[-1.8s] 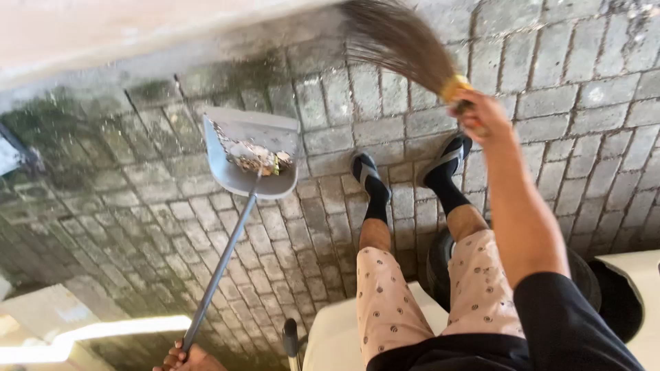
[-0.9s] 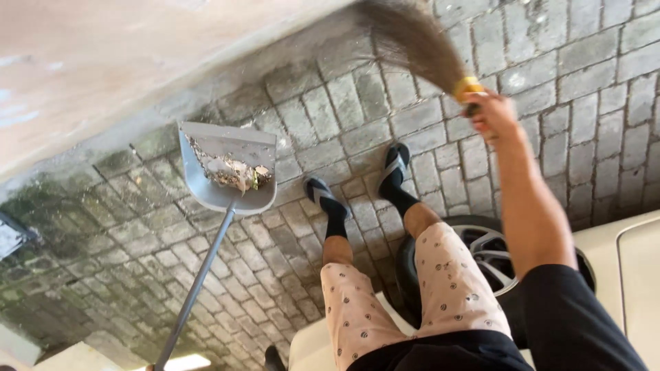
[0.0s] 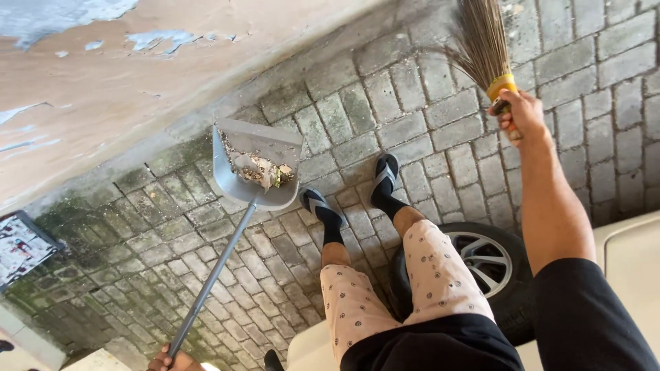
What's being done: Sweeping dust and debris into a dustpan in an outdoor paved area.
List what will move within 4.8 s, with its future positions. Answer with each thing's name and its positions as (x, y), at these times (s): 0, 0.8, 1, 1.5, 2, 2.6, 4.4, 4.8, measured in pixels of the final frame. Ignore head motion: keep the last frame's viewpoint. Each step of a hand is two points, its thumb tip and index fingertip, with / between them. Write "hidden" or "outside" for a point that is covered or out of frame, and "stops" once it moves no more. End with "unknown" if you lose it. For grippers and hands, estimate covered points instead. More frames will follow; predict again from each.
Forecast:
grey long-handled dustpan: (257, 168) (197, 244) (174, 266) (141, 303) (160, 271) (227, 197) hidden (412, 79)
stick hand broom with yellow band: (489, 54) (387, 156) (352, 162) (308, 186) (326, 180) (466, 168) outside outside
left hand: (150, 361)/(159, 369) outside outside outside outside outside unknown
right hand: (503, 91)/(497, 88) (411, 179)/(404, 181) (385, 185)/(376, 187) (345, 204)/(340, 204) (366, 214)/(366, 219) (480, 216)/(477, 216) (609, 34)/(615, 19) outside

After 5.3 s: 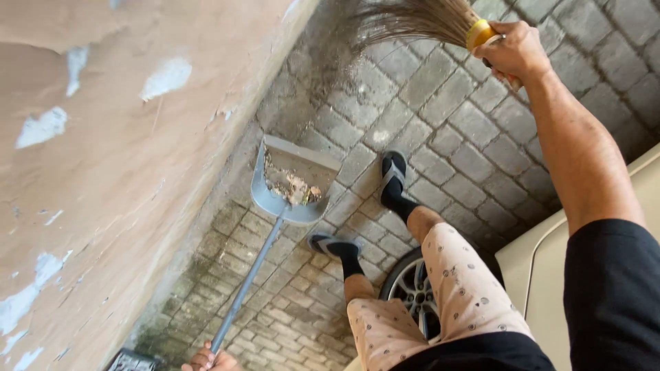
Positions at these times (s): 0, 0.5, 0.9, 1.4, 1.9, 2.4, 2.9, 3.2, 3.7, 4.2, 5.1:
grey long-handled dustpan: (293, 183) (309, 174) (369, 155) outside hidden hidden hidden hidden hidden hidden hidden
stick hand broom with yellow band: (438, 19) (499, 60) (535, 131) outside outside hidden hidden hidden hidden hidden hidden
left hand: (184, 365)/(199, 368) (180, 330)/(200, 336) (188, 249)/(202, 265) (321, 16)/(337, 89) unknown
right hand: (476, 57)/(488, 31) (519, 142)/(526, 115) (548, 232)/(573, 190) outside outside unknown

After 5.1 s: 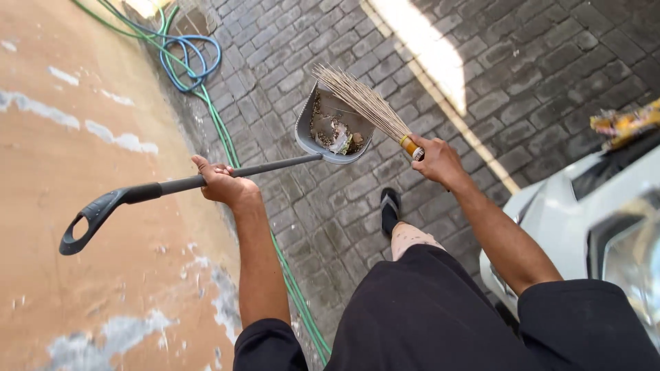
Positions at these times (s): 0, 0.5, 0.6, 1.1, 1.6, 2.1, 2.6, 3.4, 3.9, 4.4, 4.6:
grey long-handled dustpan: (334, 127) outside outside outside outside outside outside outside outside outside outside
stick hand broom with yellow band: (373, 109) outside outside outside outside outside outside outside outside outside outside
left hand: (191, 160)/(212, 181) (169, 2)/(187, 25) outside outside outside outside outside outside outside outside outside
right hand: (414, 165)/(409, 134) (372, 34)/(369, 7) (366, 11)/outside outside outside outside outside outside outside outside outside

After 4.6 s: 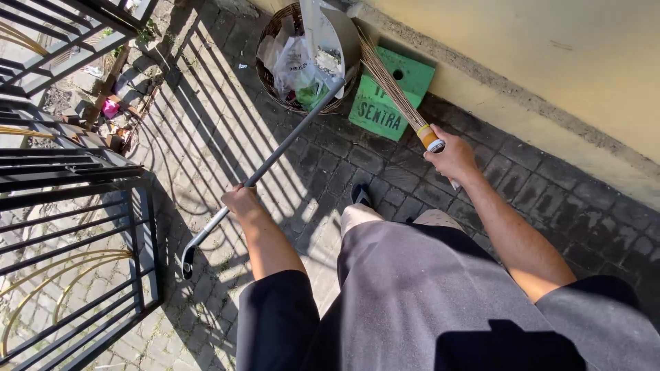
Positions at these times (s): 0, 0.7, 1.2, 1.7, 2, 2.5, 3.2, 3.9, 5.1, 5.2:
grey long-handled dustpan: (329, 52) (317, 40) (325, 44) (401, 33) (493, 87) (602, 249) outside outside outside outside
stick hand broom with yellow band: (397, 95) (380, 75) (392, 88) (449, 141) (509, 206) (591, 336) outside outside outside outside
left hand: (220, 193)/(226, 192) (239, 194)/(239, 192) (208, 191)/(209, 187) (152, 119)/(170, 134) (232, 85)/(250, 105) (552, 132)/(522, 156) outside outside outside outside
right hand: (427, 156)/(432, 123) (412, 140)/(414, 104) (417, 156)/(423, 121) (451, 202)/(463, 174) (490, 259)/(512, 238) (543, 360)/(560, 353) outside outside outside outside

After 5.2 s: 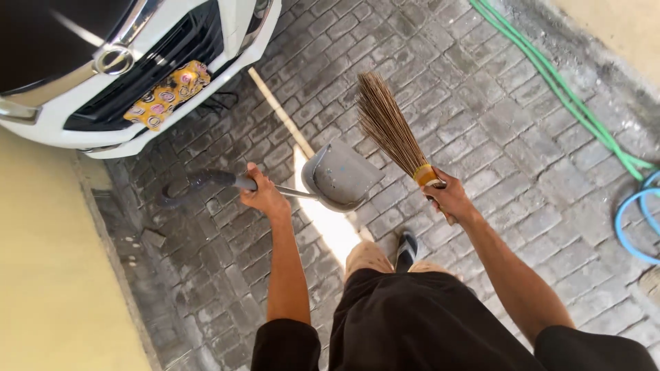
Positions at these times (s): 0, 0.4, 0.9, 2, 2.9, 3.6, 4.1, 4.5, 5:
grey long-handled dustpan: (339, 177) (335, 56) outside outside outside outside outside outside outside
stick hand broom with yellow band: (396, 135) (382, 22) outside outside outside outside outside outside outside
left hand: (250, 166)/(262, 181) (253, 31)/(263, 49) outside outside outside outside outside outside outside
right hand: (423, 191)/(430, 167) (405, 69)/(412, 54) outside outside outside outside outside outside outside

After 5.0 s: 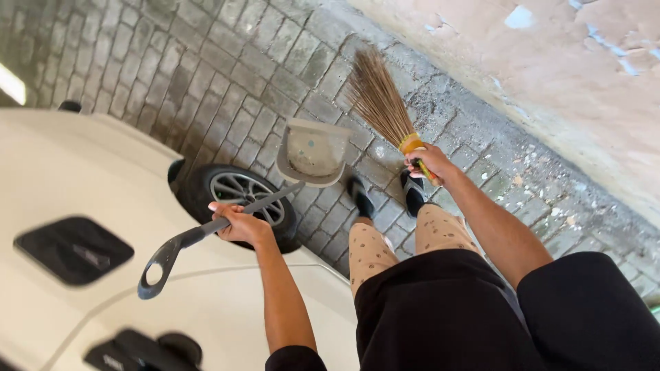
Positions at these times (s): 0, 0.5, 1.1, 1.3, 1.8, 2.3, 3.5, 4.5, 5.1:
grey long-handled dustpan: (313, 154) (301, 86) (339, 83) (357, 91) (378, 109) (415, 128) (450, 139) (470, 165) (515, 192)
stick hand broom with yellow band: (385, 106) (334, 73) (473, 166) (432, 136) (493, 180) (474, 177) (481, 207) (512, 199) (558, 242)
left hand: (210, 207)/(231, 218) (220, 112)/(231, 127) (254, 89)/(259, 108) (263, 89)/(267, 105) (289, 87)/(287, 104) (329, 93)/(322, 108) (386, 98)/(376, 110) (430, 123)/(416, 134) (488, 153)/(470, 163)
right hand: (408, 157)/(407, 152) (348, 115)/(358, 103) (453, 203)/(471, 200) (420, 187)/(429, 183) (476, 215)/(484, 213) (463, 231)/(471, 224) (465, 243)/(468, 244) (502, 234)/(503, 228) (541, 282)/(536, 275)

